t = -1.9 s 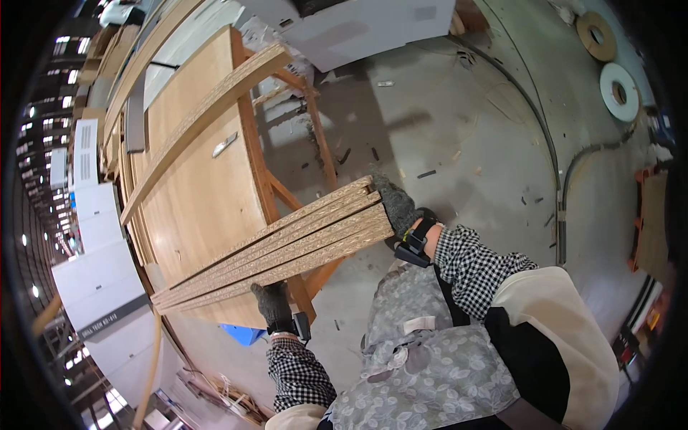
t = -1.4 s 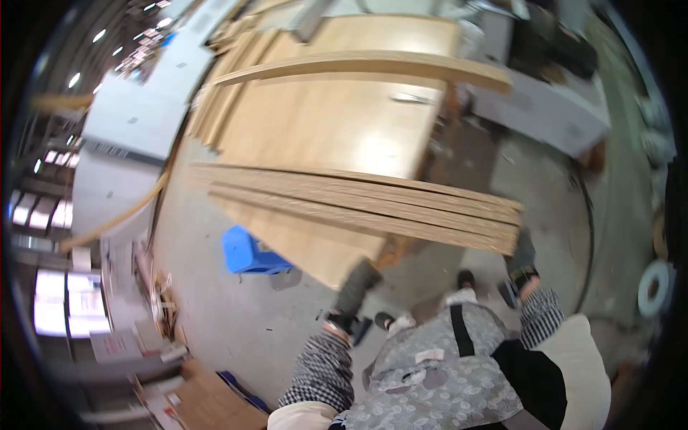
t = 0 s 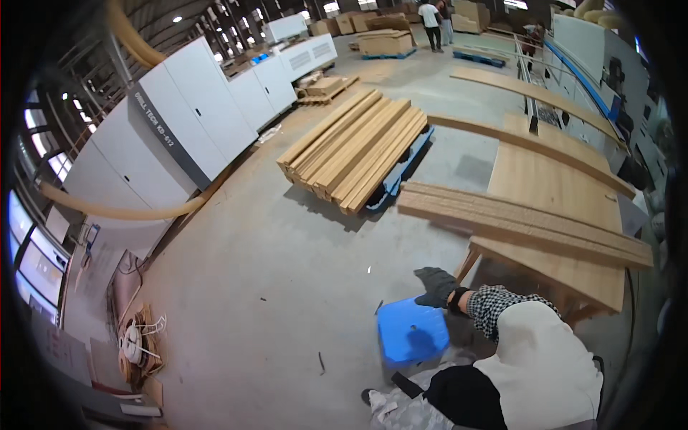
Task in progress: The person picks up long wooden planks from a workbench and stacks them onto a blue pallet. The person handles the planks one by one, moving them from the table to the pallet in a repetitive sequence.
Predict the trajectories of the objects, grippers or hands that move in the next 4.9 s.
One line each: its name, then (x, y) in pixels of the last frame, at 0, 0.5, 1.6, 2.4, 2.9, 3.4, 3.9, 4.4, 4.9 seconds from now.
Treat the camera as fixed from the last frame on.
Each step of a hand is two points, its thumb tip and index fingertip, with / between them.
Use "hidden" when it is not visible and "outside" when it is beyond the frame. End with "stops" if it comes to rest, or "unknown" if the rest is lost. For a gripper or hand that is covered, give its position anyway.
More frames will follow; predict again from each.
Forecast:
blue plastic stool: (413, 333) (397, 314) (455, 245) stops
bunch of long chipboard-edged planks: (537, 148) (537, 148) (537, 148) (539, 164) (542, 170) (531, 175) (526, 150) (529, 143) (529, 143)
long wooden plank: hidden hidden (524, 91) (524, 91) (524, 91) (524, 91) (516, 90) (511, 98) (519, 127)
left hand: (381, 416)/(376, 415) (249, 320)/(251, 328) (397, 138)/(407, 124) (444, 128)/(447, 127) (443, 121)/(448, 118) (450, 89)/(451, 90) (453, 75)/(450, 80) (450, 86)/(451, 86) (444, 69)/(450, 76)
right hand: (418, 303)/(418, 273) (380, 291)/(401, 277) (412, 151)/(427, 158) (485, 145)/(491, 151) (512, 139)/(527, 156) (514, 135)/(531, 141) (490, 113)/(501, 114) (492, 98)/(496, 102) (508, 96)/(511, 100)

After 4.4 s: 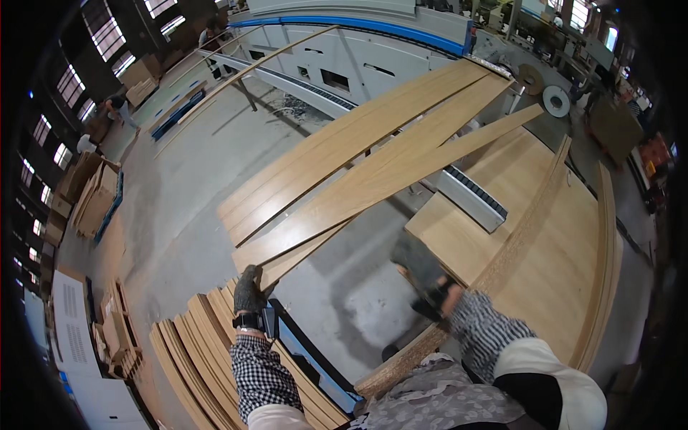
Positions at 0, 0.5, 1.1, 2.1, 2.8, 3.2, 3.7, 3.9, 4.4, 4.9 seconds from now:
bunch of long chipboard-edged planks: (502, 263) (502, 263) (502, 263) (502, 263) (477, 284) (476, 288) (492, 280) (484, 293) (493, 288) (495, 283)
long wooden plank: (382, 185) (404, 202) (475, 241) (515, 232) (474, 280) (468, 286) (489, 276) (481, 288) (485, 285) (490, 279)
long wooden plank: (382, 167) (411, 188) (474, 215) (509, 227) (468, 277) (464, 282) (485, 272) (477, 285) (481, 281) (486, 275)
long wooden plank: (363, 163) (363, 163) (363, 163) (363, 163) (363, 163) (363, 163) (363, 163) (363, 163) (379, 200) (385, 189)
left hand: (266, 278)/(258, 269) (248, 298)/(267, 290) (336, 355)/(342, 323) (374, 353)/(368, 333) (347, 383)/(342, 375) (345, 371)/(351, 363) (358, 378)/(358, 375) (348, 387)/(356, 385) (269, 301)/(283, 304) (271, 296)/(277, 300)
right hand: (397, 252)/(395, 240) (397, 201)/(396, 196) (443, 269)/(434, 258) (461, 318)/(459, 299) (450, 302)/(448, 278) (460, 301)/(455, 276) (472, 312)/(456, 296) (470, 324)/(451, 310) (465, 325)/(454, 308) (467, 329)/(451, 305)

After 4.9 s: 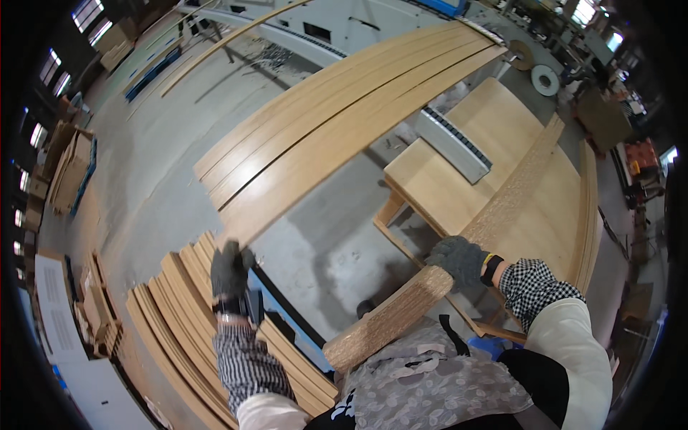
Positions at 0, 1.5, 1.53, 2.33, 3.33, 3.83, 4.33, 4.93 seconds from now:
bunch of long chipboard-edged planks: (475, 239) (489, 236) (489, 236) (479, 237) (488, 234) (488, 234) (483, 238) (479, 242)
long wooden plank: (466, 229) (480, 227) (480, 227) hidden hidden hidden hidden hidden
long wooden plank: (360, 134) (469, 221) (471, 222) (466, 226) (478, 222) (478, 222) (474, 225) hidden
long wooden plank: (349, 119) (349, 119) (349, 119) (377, 141) (455, 208) (467, 219) (468, 220) (464, 226)
long wooden plank: (339, 105) (339, 105) (339, 105) (339, 105) (339, 105) (339, 105) (339, 105) (366, 117)
left hand: (237, 246)/(244, 251) (320, 340)/(323, 322) (320, 340)/(323, 322) (227, 273)/(239, 267) (266, 373)/(254, 362) (298, 354)/(292, 339) (312, 347)/(317, 328) (216, 233)/(217, 227)
right hand: (446, 285)/(429, 258) (410, 258)/(417, 235) (411, 253)/(419, 235) (440, 255)/(445, 242) (403, 236)/(399, 237) (428, 246)/(423, 243) (423, 245)/(436, 243) (432, 247)/(433, 244)

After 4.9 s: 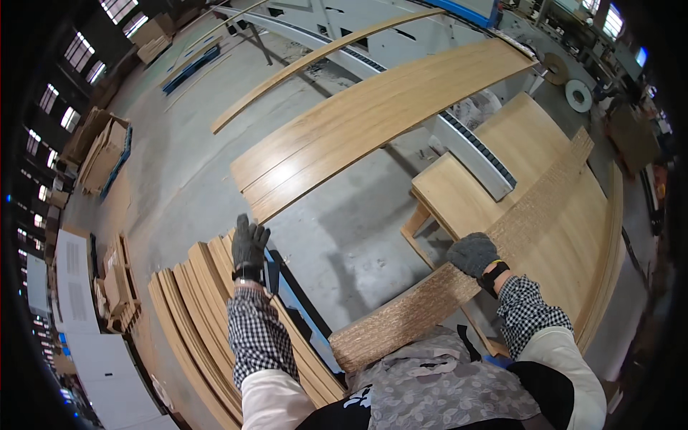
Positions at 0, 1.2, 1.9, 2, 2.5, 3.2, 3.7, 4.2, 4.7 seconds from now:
bunch of long chipboard-edged planks: (495, 256) (502, 246) (487, 251) (482, 253) (481, 260) (473, 275) (469, 300) (466, 299) (464, 304)
long wooden plank: (480, 240) (490, 230) (477, 237) (472, 239) (470, 246) (458, 256) (447, 269) (453, 278) (448, 278)
long wooden plank: (387, 129) (473, 236) (476, 231) (470, 233) (468, 240) (449, 252) stops
left hand: (240, 233)/(241, 227) (318, 363)/(309, 346) (335, 337)/(329, 319) (328, 330)/(328, 320) (316, 350)/(335, 342) (323, 357)/(333, 351) (330, 396)/(341, 387) stops
right hand: (448, 259)/(449, 255) (478, 217)/(471, 218) (447, 246)/(450, 238) (452, 248)/(453, 245) (482, 256)/(486, 241) (470, 288)/(465, 278) (494, 296)/(475, 287) (500, 285)/(480, 271) (508, 284)/(483, 270)

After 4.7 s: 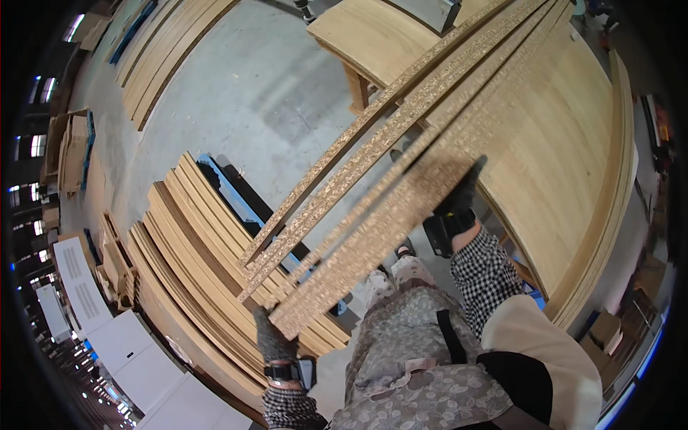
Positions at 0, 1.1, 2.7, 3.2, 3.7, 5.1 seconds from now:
bunch of long chipboard-edged planks: (421, 185) (446, 204) (269, 280) (279, 282) (286, 280) (211, 217)
left hand: (253, 309)/(273, 299) (283, 361)/(291, 354) (363, 367)/(373, 354) (334, 360)/(336, 346) (329, 357)/(332, 352) (320, 361)/(319, 361)
right hand: (485, 156)/(444, 132) (479, 197)/(440, 181) (253, 282)/(261, 279) (239, 276)/(245, 265) (262, 270)/(251, 267) (353, 309)/(350, 305)

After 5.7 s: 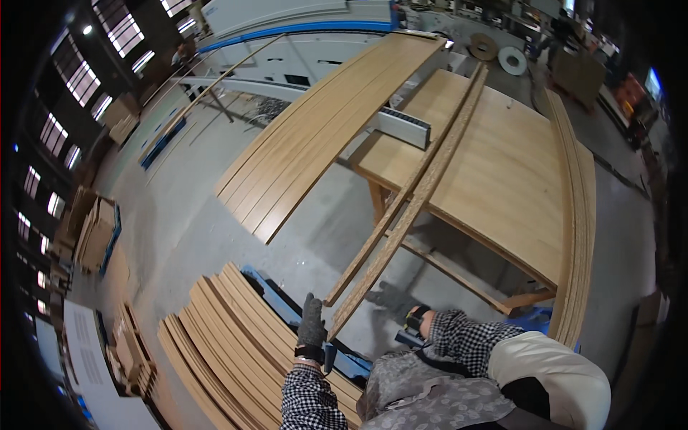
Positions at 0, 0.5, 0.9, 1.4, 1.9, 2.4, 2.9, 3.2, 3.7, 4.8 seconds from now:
long wooden plank: (425, 191) (433, 189) (435, 182) (458, 196) (481, 188) (477, 171) stops
long wooden plank: (412, 185) (427, 186) (431, 181) (453, 195) (474, 186) (471, 169) stops
long wooden plank: (349, 134) (349, 134) (349, 134) (349, 134) (346, 143) (338, 149) (387, 180) (405, 187) (434, 193) (434, 192)
long wooden plank: (337, 126) (337, 126) (337, 126) (337, 126) (337, 126) (337, 126) (342, 138) (370, 156) (400, 163) (420, 176)
left hand: (325, 311)/(313, 299) (348, 300)/(340, 287) (355, 307)/(347, 285) (384, 314)/(379, 289) (278, 242)/(277, 244) (254, 216)/(257, 221) (259, 225)/(258, 230) (284, 262)/(295, 262) (338, 296)/(339, 288) (343, 295)/(348, 277)
right hand: (372, 299)/(368, 291) (359, 261)/(367, 259) (375, 256)/(374, 255) (408, 262)/(403, 262) (443, 249)/(454, 244) (312, 159)/(313, 158) (343, 191)/(345, 184) (363, 213)/(360, 208) (405, 243)/(392, 241) (406, 239)/(389, 238)

